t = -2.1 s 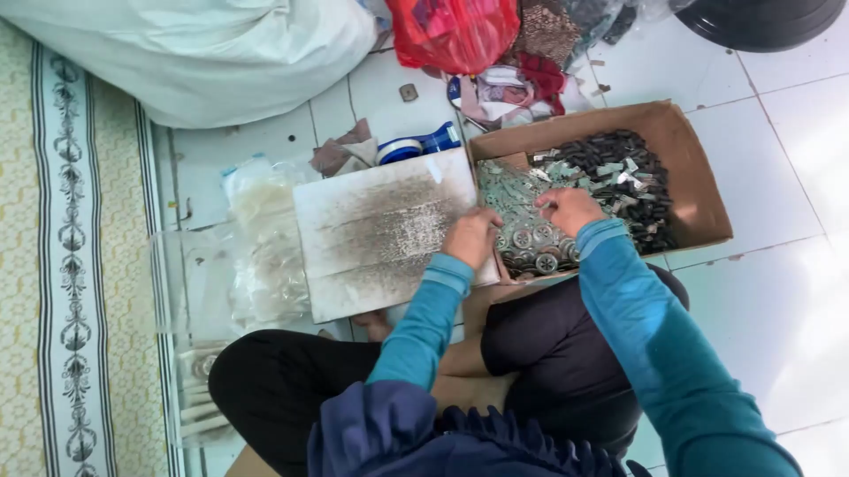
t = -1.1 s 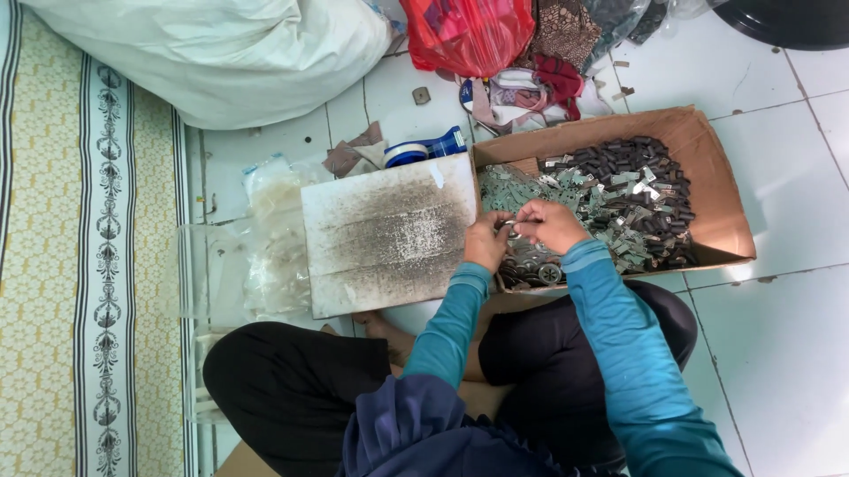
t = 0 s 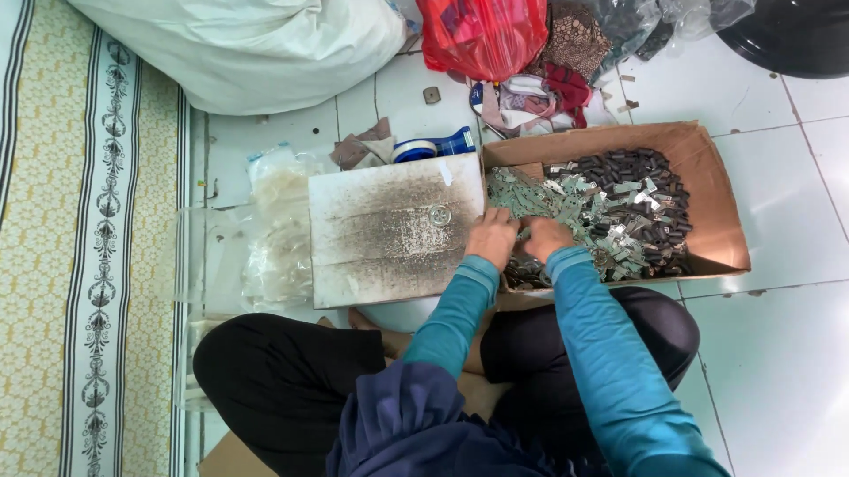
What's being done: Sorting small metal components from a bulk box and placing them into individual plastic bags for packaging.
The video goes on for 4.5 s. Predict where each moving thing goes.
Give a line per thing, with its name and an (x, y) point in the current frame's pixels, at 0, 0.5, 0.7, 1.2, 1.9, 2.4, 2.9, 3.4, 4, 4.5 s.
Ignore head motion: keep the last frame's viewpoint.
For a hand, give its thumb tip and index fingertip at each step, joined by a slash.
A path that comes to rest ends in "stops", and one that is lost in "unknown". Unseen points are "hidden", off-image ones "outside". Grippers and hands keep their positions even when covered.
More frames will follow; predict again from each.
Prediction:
spoked metal wheel: hidden (510, 226) (492, 224) (439, 232) stops
left hand: (510, 230)/(512, 229) (504, 224)/(508, 211) (490, 229)/(487, 215) (432, 233)/(427, 225) (501, 238)/(503, 237) (499, 238)/(501, 233) (504, 227)/(506, 227) (505, 226)/(507, 228) (502, 244)/(515, 224) (490, 228)/(488, 212)
right hand: (524, 243)/(520, 235) (518, 229)/(513, 223) (502, 221)/(500, 214) (445, 229)/(447, 216) (509, 241)/(509, 237) (519, 238)/(513, 228) (525, 242)/(519, 233) (515, 245)/(505, 241) (515, 243)/(512, 241) (506, 222)/(503, 218)

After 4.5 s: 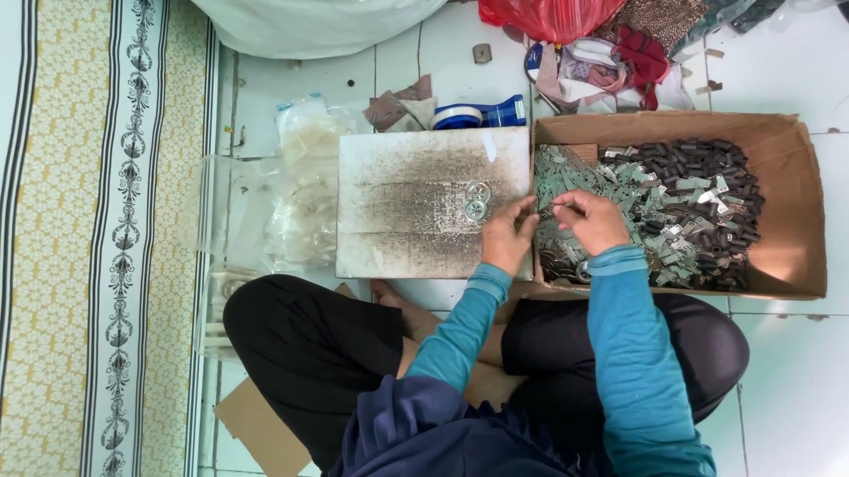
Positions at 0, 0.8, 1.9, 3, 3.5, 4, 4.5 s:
spoked metal wheel: (544, 208) (479, 180) stops
left hand: (537, 216)/(537, 198) (472, 207)/(472, 193) (548, 227)/(547, 229) (468, 232)/(461, 232) (550, 230)/(557, 222) (547, 236)/(553, 231) (484, 194)/(488, 182)
right hand: (556, 212)/(552, 206) (492, 179)/(488, 169) (560, 244)/(565, 252) (480, 224)/(482, 215) (558, 222)/(560, 218) (564, 239)/(563, 238) (546, 178)/(549, 173)

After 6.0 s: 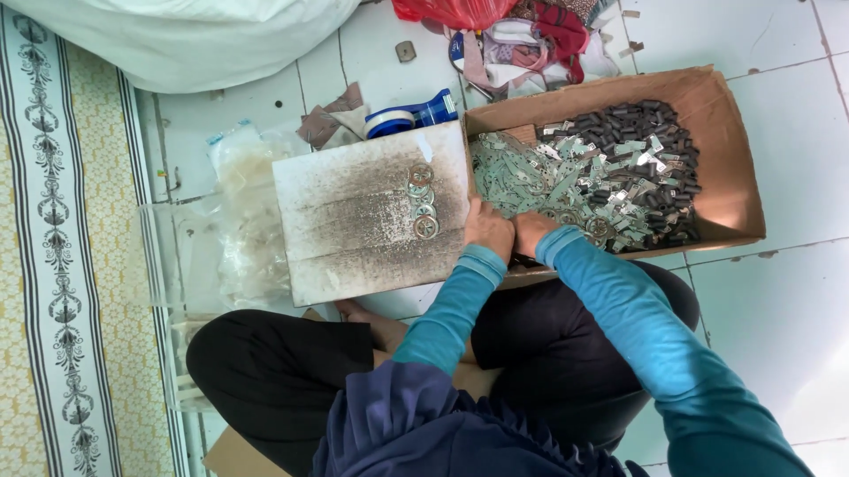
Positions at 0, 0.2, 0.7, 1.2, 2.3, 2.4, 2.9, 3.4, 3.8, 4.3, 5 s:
spoked metal wheel: hidden hidden hidden hidden (519, 220) (519, 217) (512, 202) (470, 175) (435, 175) stops
left hand: (498, 235)/(498, 233) (499, 236)/(498, 232) (495, 235)/(496, 233) (490, 231)/(493, 230) (511, 215)/(507, 219) (511, 210)/(508, 213) (500, 203)/(496, 206) (423, 193)/(425, 177) (418, 204)/(416, 180) (507, 204)/(518, 189) (494, 198)/(494, 172)
right hand: (514, 241)/(520, 247) (509, 241)/(517, 246) (507, 240)/(515, 246) (507, 240)/(516, 245) (523, 209)/(521, 208) (522, 213)/(521, 205) (527, 197)/(524, 191) (481, 170)/(481, 166) (439, 166)/(445, 158) (536, 207)/(541, 198) (500, 180)/(498, 177)

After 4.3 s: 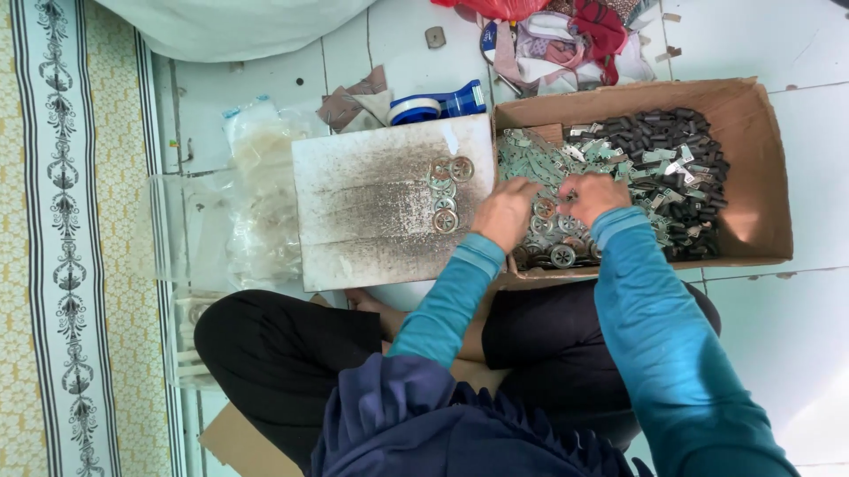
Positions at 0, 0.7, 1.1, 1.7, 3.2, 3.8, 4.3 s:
spoked metal wheel: hidden (519, 184) (460, 185) stops
left hand: (530, 203)/(543, 188) (519, 196)/(522, 169) (454, 193)/(459, 180) (510, 194)/(516, 183) (461, 203)/(454, 187) (520, 214)/(522, 209) (519, 204)/(526, 196)
right hand: (557, 208)/(563, 199) (526, 178)/(525, 175) (470, 185)/(477, 180) (541, 181)/(550, 177) (474, 193)/(475, 186) (538, 215)/(530, 213) (542, 222)/(541, 213)

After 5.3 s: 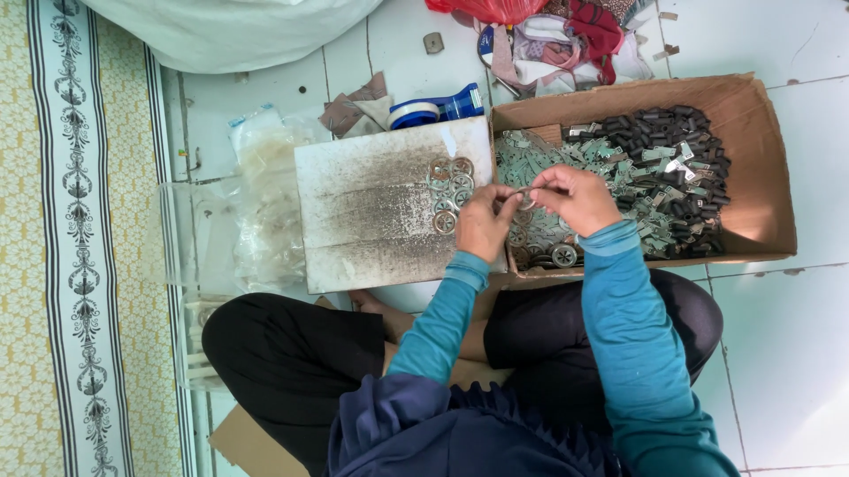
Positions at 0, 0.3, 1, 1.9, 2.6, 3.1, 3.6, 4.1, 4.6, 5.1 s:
spoked metal wheel: (524, 199) (472, 213) (467, 211) (467, 211) (467, 211) (467, 211) (467, 211) (467, 211) hidden hidden
spoked metal wheel: hidden hidden hidden (500, 201) (463, 231) (453, 231) (453, 231) (453, 231) hidden hidden
clear plastic bag: hidden hidden hidden hidden hidden hidden hidden (240, 246) (258, 326) (369, 247)
left hand: (521, 199)/(514, 197) (468, 219)/(455, 207) (527, 214)/(526, 212) (479, 235)/(486, 214) (423, 253)/(431, 240) (270, 239)/(272, 227) (257, 248)/(247, 246) (230, 244)/(236, 239) (210, 297)/(247, 266) (284, 234)/(307, 214)
right hand: (533, 195)/(531, 188) (480, 214)/(481, 206) (536, 203)/(531, 187) (510, 203)/(512, 194) (469, 227)/(472, 217) (295, 236)/(289, 234) (278, 252)/(281, 250) (281, 261)/(271, 250) (397, 202)/(377, 196) (455, 227)/(452, 218)

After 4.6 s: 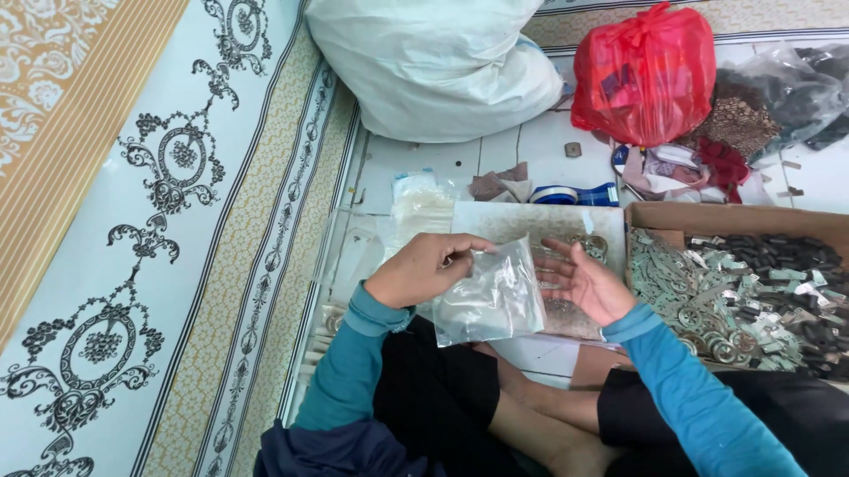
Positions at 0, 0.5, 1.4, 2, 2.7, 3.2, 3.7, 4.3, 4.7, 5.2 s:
spoked metal wheel: (575, 285) (575, 285) (575, 285) (575, 285) (575, 285) (575, 285) (575, 285) (575, 285) (575, 285) (622, 261)
spoked metal wheel: hidden hidden hidden hidden hidden (595, 281) (618, 267) (594, 268) hidden hidden
spoked metal wheel: hidden hidden hidden (599, 289) (593, 273) hidden hidden hidden hidden (540, 282)
clear plastic bag: (488, 294) (532, 278) (563, 291) (566, 293) (550, 290) (544, 255) (554, 275) (548, 270) (524, 259) (573, 275)
left hand: (466, 263)/(491, 250) (477, 249)/(491, 241) (557, 288)/(560, 265) (560, 274)/(564, 262) (577, 272)/(574, 273) (525, 252)/(552, 257) (553, 266)/(576, 258) (549, 262)/(569, 248) (488, 258)/(502, 237) (583, 275)/(602, 258)
right hand: (577, 243)/(544, 241) (606, 280)/(602, 274) (590, 286)/(593, 281) (592, 302)/(599, 279) (598, 283)/(599, 270) (602, 285)/(612, 269) (621, 265)/(631, 259) (613, 266)/(613, 257) (578, 290)/(580, 267) (638, 260)/(643, 250)

